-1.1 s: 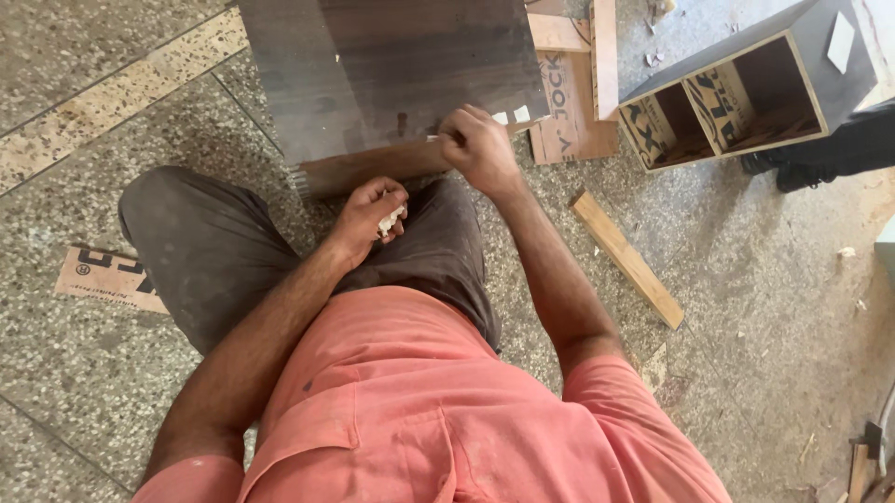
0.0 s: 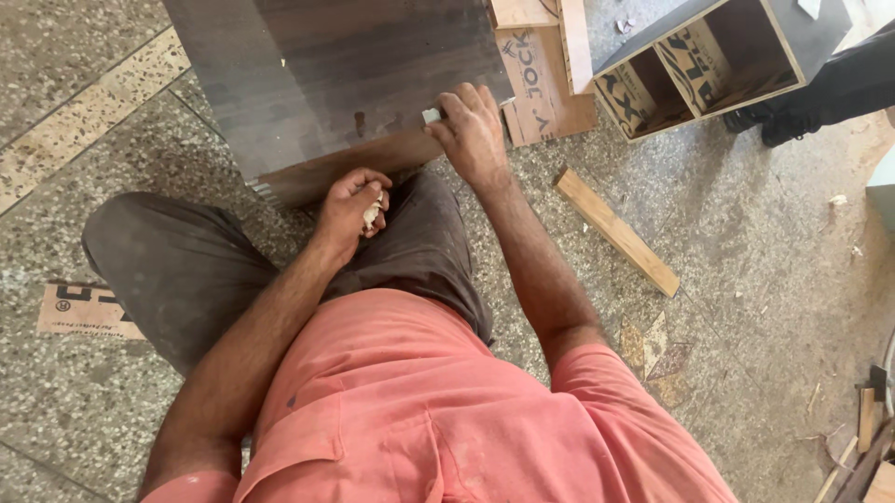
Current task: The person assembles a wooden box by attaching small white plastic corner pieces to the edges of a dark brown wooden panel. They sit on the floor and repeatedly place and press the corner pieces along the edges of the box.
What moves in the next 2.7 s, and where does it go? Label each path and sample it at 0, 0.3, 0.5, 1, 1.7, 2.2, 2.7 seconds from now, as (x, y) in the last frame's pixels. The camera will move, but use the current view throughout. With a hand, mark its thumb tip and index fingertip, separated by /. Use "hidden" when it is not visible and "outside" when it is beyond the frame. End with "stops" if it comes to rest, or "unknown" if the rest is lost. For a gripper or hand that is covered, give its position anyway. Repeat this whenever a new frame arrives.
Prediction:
crumpled wad of white tape: (372, 212) (373, 215) (374, 214) (380, 213) (377, 222) (382, 220) (390, 219)
small white tape piece: (431, 115) (430, 122) (428, 118) (401, 174) hidden hidden hidden
left hand: (377, 183)/(386, 185) (378, 184)/(388, 186) (379, 187)/(390, 189) (383, 176)/(398, 191) (383, 192)/(392, 200) (389, 191)/(398, 200) (401, 184)/(406, 196)
right hand: (432, 129)/(442, 107) (435, 125)/(444, 113) (434, 116)/(439, 109) (412, 172)/(412, 173) (457, 120)/(467, 114) (459, 114)/(462, 107) (450, 110)/(455, 109)

